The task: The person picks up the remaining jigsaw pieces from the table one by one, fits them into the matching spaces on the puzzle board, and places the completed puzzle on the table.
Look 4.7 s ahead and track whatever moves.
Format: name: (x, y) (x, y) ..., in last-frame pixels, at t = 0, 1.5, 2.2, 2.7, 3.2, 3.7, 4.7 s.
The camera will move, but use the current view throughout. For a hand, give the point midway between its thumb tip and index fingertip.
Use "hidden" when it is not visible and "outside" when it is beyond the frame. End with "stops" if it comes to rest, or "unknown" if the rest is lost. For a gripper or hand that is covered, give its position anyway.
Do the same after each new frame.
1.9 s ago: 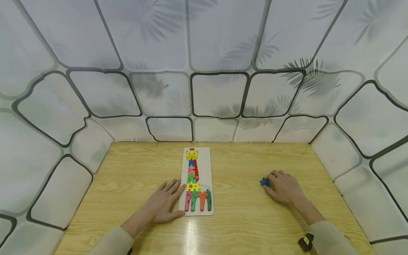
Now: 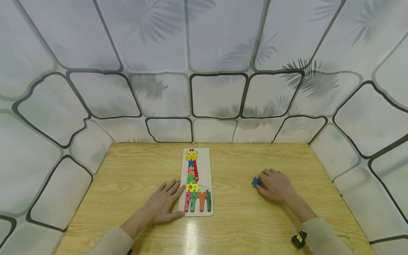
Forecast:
blue jigsaw piece: (257, 182) (239, 184) (230, 185) (224, 187) (219, 187) (214, 188) (207, 188)
right hand: (257, 183) (239, 184) (230, 185) (224, 187) (220, 187) (215, 189) (207, 188)

